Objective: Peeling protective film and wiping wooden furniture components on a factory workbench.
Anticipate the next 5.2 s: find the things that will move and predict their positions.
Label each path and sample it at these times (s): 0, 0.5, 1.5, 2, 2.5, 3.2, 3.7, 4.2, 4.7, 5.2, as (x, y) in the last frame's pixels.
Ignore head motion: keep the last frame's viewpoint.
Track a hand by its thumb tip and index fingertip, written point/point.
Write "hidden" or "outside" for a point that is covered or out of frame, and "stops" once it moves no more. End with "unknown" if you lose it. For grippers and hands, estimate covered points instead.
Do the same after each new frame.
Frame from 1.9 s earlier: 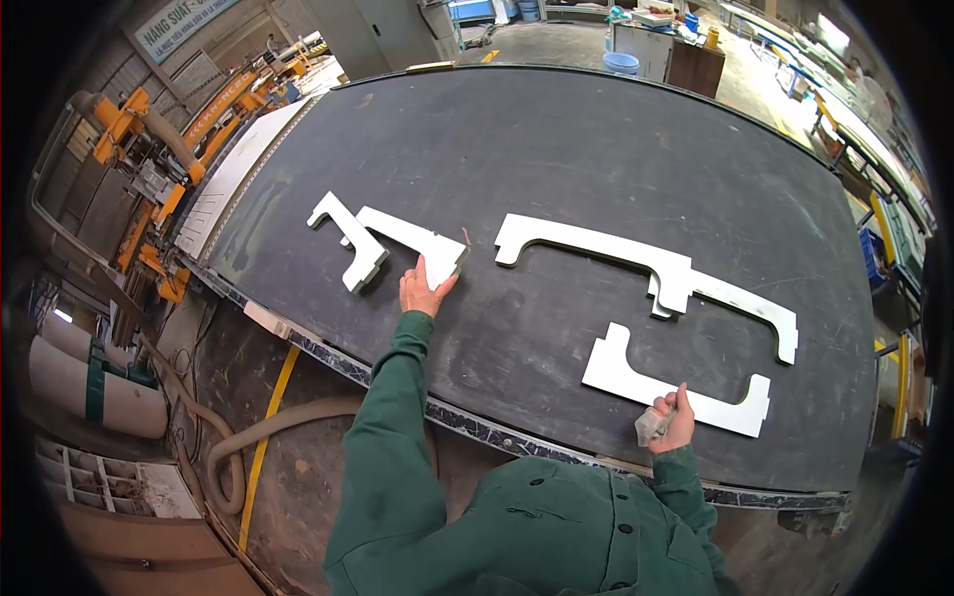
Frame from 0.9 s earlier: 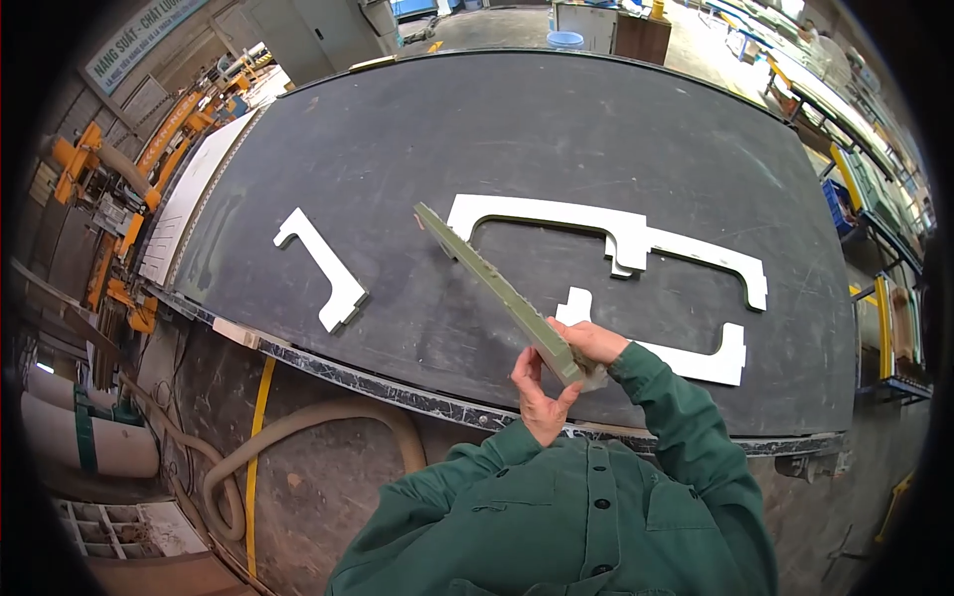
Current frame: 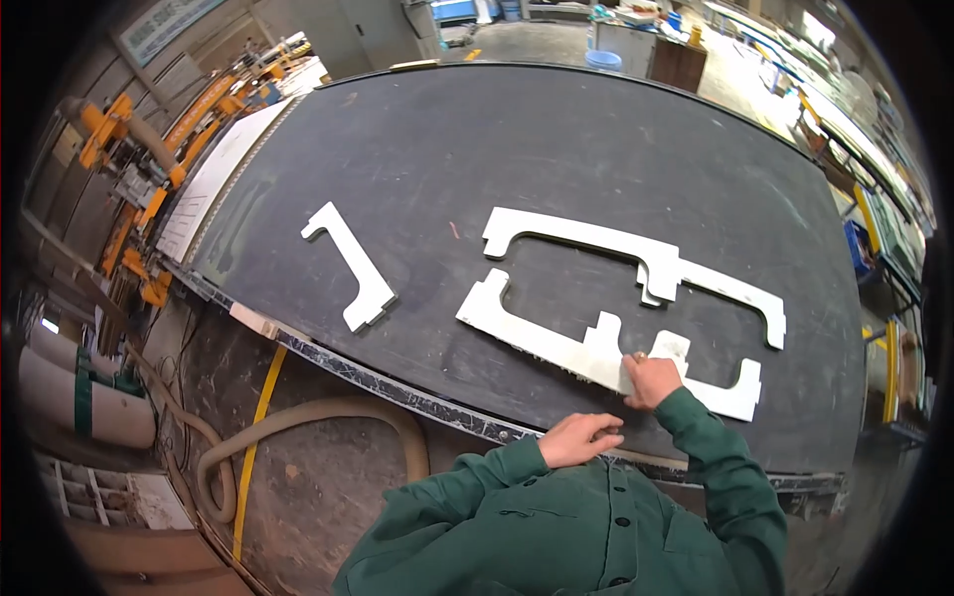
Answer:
white U-shaped wooden panel: (552, 347) (567, 355) (565, 380) (561, 385) stops
crumpled wad of plastic film: (662, 389) (682, 394) (669, 451) (652, 451) (652, 442) (658, 446) (661, 441) (651, 455) stops
translucent protective film strip: (552, 347) (567, 355) (565, 380) (561, 385) (562, 388) (566, 392) (568, 389) stops
left hand: (617, 440)/(618, 422) (617, 399)/(617, 375) (627, 412)/(638, 377) (633, 423)/(649, 405) (635, 425)/(649, 409) (656, 431)/(663, 412) (662, 421)/(664, 416) (658, 425)/(666, 412) (661, 405)/(661, 401) (672, 430)/(681, 405)
right hand: (629, 405)/(633, 370) (675, 390)/(680, 383) (671, 415)/(670, 425) (662, 424)/(661, 432) (667, 419)/(664, 425) (667, 418)/(668, 425) (670, 419)/(672, 424) (663, 429)/(665, 428) stops

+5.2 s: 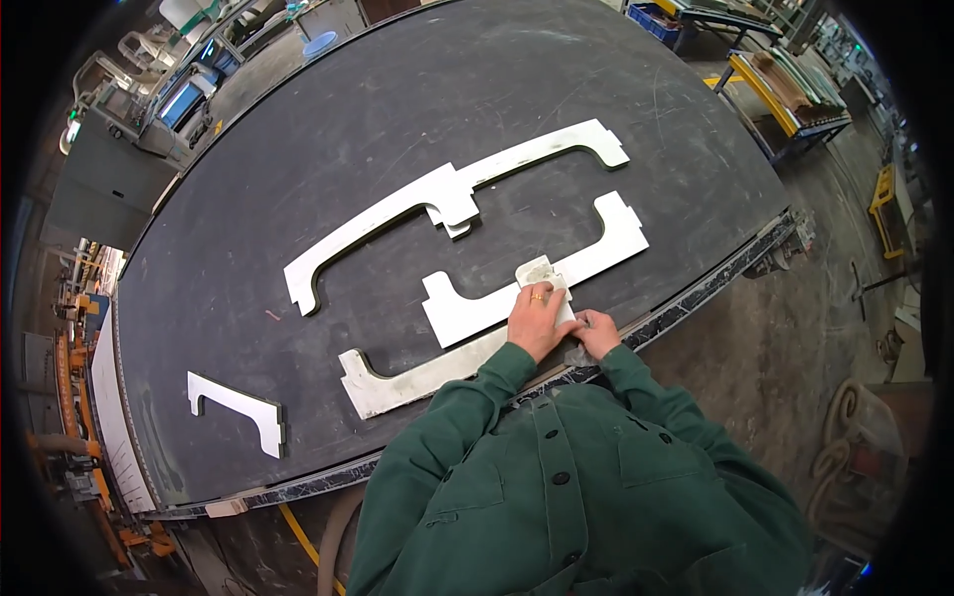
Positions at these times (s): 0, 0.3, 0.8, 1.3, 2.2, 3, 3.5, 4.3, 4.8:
white U-shaped wooden panel: (456, 362) (452, 364) (456, 361) (452, 363) (452, 366) (448, 359) (457, 306) (465, 318) (510, 293)
crumpled wad of plastic film: (577, 352) (576, 355) (574, 356) (576, 355) (576, 322) (575, 326) (580, 322) (555, 270) (603, 238)
translucent protective film strip: (456, 362) (452, 364) (456, 361) (453, 363) (452, 365) (511, 306) (460, 309) (476, 322) (381, 325)
left hand: (575, 320)/(563, 294) (566, 307)/(561, 295) (560, 299)/(555, 297) (543, 289)/(538, 291) (550, 281)/(539, 282) (502, 285)/(503, 295) (410, 294)/(425, 293) (485, 319)/(459, 324) (319, 336)/(302, 354)
right hand: (567, 324)/(571, 320) (565, 326)/(570, 323) (565, 325)/(570, 322) (562, 327)/(568, 325) (559, 292)/(564, 295) (558, 297)/(562, 296) (571, 288)/(576, 290) (521, 336)/(512, 291) (577, 306)/(564, 264)

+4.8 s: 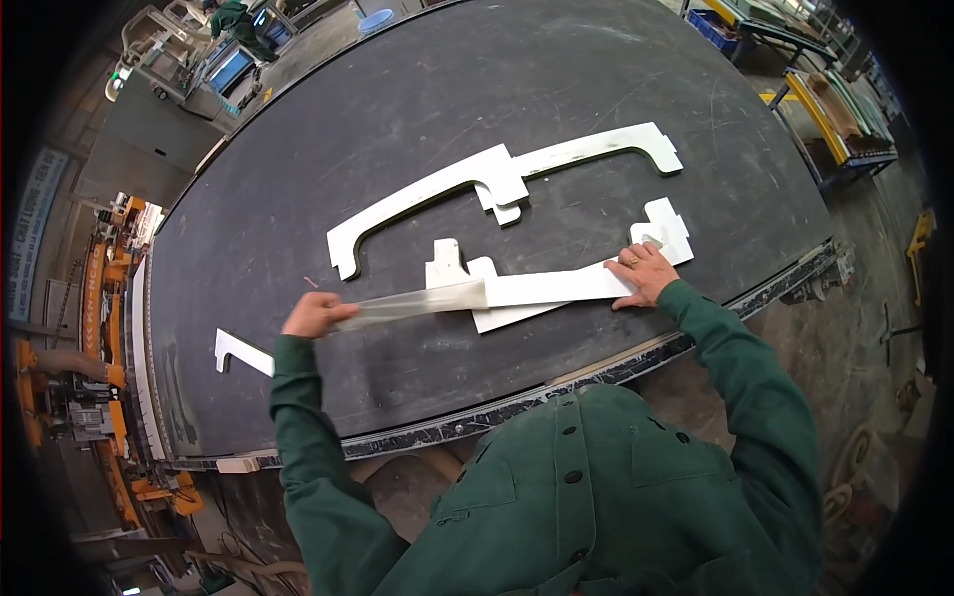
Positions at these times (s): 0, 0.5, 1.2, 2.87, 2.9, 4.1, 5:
white U-shaped wooden panel: (552, 286) (545, 294) (550, 295) (556, 291) (558, 291) (616, 269) (616, 269)
crumpled wad of plastic film: (650, 243) hidden hidden hidden hidden (536, 304) (601, 310)
translucent protective film strip: (420, 302) (394, 307) (465, 335) (298, 200) (303, 208) (525, 298) hidden
left hand: (357, 307)/(338, 323) (317, 297)/(316, 284) (495, 313)/(460, 309) (296, 166)/(293, 167) (298, 177)/(296, 179) (488, 280)/(524, 271) (306, 343)/(296, 376)
right hand: (616, 308)/(609, 265) (605, 297)/(603, 261) (517, 330)/(511, 279) (522, 323)/(521, 285) (526, 324)/(523, 286) (529, 294)/(525, 279) (589, 267)/(580, 266)

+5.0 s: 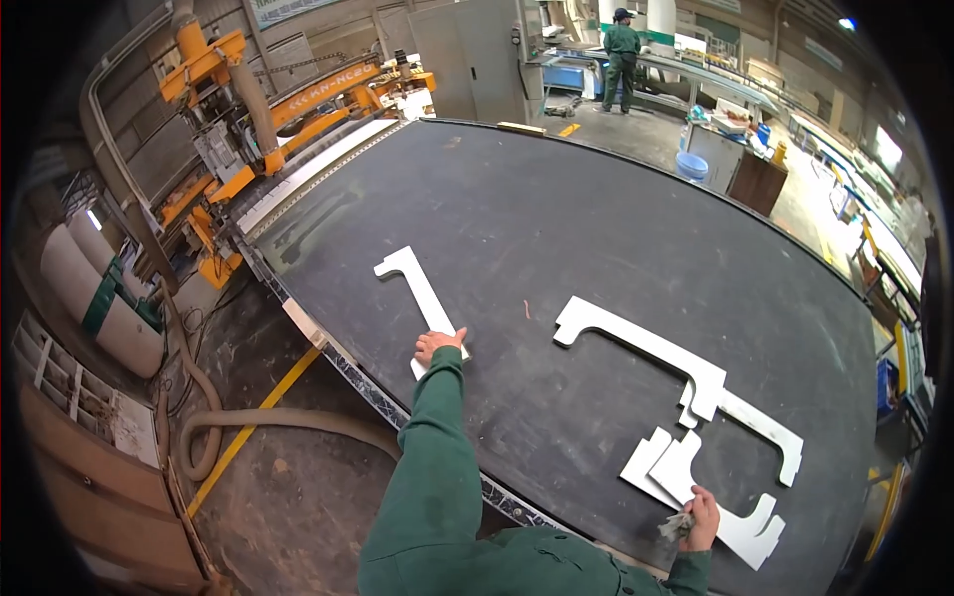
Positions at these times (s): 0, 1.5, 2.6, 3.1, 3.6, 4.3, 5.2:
white U-shaped wooden panel: (428, 301) (607, 459) (617, 466) (616, 480) (610, 509) (616, 512) (622, 517)
crumpled wad of plastic film: (677, 526) (644, 525) (651, 538) (639, 552) (632, 576) (656, 539) (634, 576)
translucent protective film strip: hidden (579, 452) (582, 458) (577, 474) (569, 504) (576, 506) (579, 506)
left hand: (465, 331)/(428, 338) (637, 501)/(641, 514) (627, 500)/(646, 470) (624, 519)/(645, 493) (614, 551)/(638, 527) (629, 546)/(636, 529) (652, 559)/(654, 548)
right hand: (700, 494)/(694, 488) (657, 499)/(655, 499) (671, 510)/(661, 523) (662, 536)/(658, 538) (654, 566)/(647, 570) (683, 513)/(678, 515) (645, 568)/(654, 567)

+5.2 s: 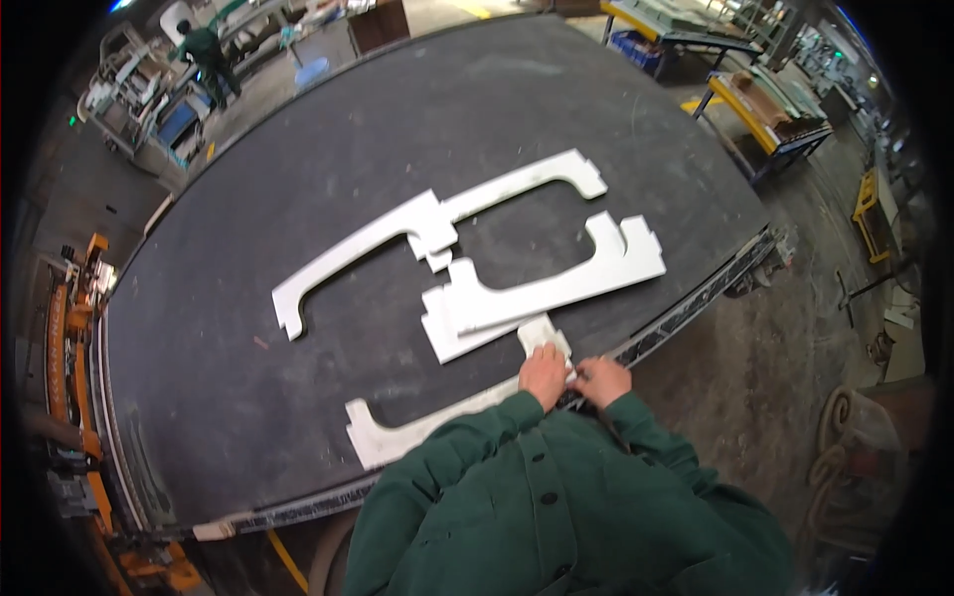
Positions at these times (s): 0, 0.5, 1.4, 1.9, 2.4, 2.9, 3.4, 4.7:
translucent protective film strip: (462, 411) (457, 412) (535, 342) (535, 342) (536, 338) (533, 336) (532, 338) (433, 423)
left hand: (570, 371)/(558, 363) (562, 364)/(550, 361) (562, 361)/(557, 359) (559, 358)/(553, 357) (560, 359)/(551, 350) (559, 357)/(546, 352) (551, 345)/(541, 352) (410, 430)/(406, 439)
right hand: (573, 383)/(581, 372) (567, 377)/(578, 373) (565, 378)/(578, 372) (569, 372)/(578, 366) (567, 351)/(568, 349) (558, 351)/(554, 345) (569, 351)/(576, 344) (553, 364)/(558, 338)

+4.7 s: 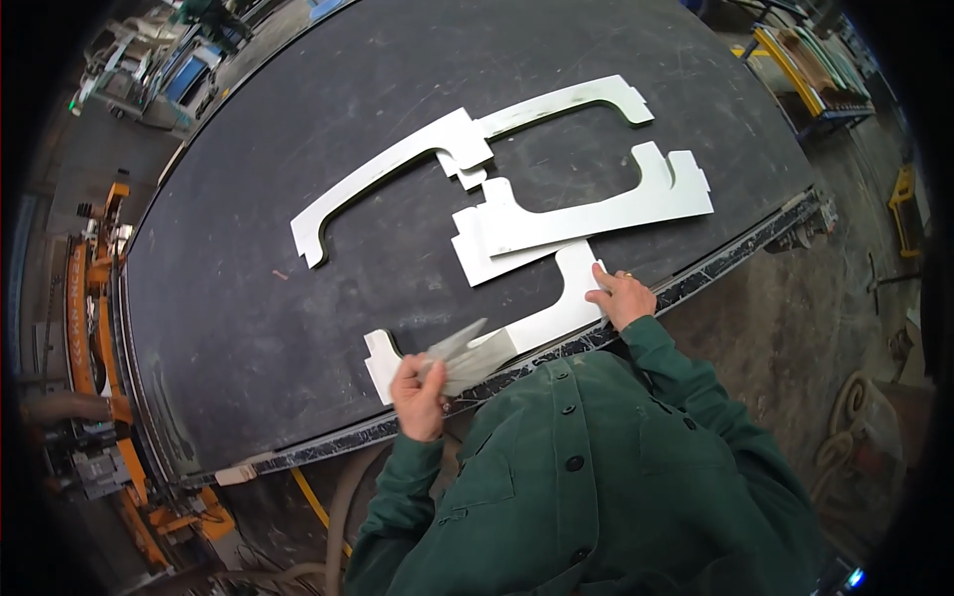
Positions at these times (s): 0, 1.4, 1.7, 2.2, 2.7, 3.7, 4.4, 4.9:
white U-shaped wooden panel: (501, 344) (499, 336) (499, 331) (493, 330) (490, 330) (472, 327) (474, 316) (481, 320)
translucent protective film strip: (462, 355) (395, 331) (395, 327) (389, 328) (386, 330) (352, 347) (325, 292) (192, 229)
left hand: (437, 362)/(432, 372) (490, 330)/(483, 327) (483, 322)/(478, 322) (446, 331)/(441, 333) (486, 335)/(446, 332) (321, 339)/(322, 349) (267, 259)/(258, 277) (158, 236)/(165, 256)
right hand: (591, 296)/(597, 269) (535, 327)/(535, 304) (533, 334)/(537, 309) (533, 331)/(538, 308) (529, 338)/(527, 307) (510, 339)/(507, 302) (512, 332)/(509, 297) (518, 333)/(512, 302)

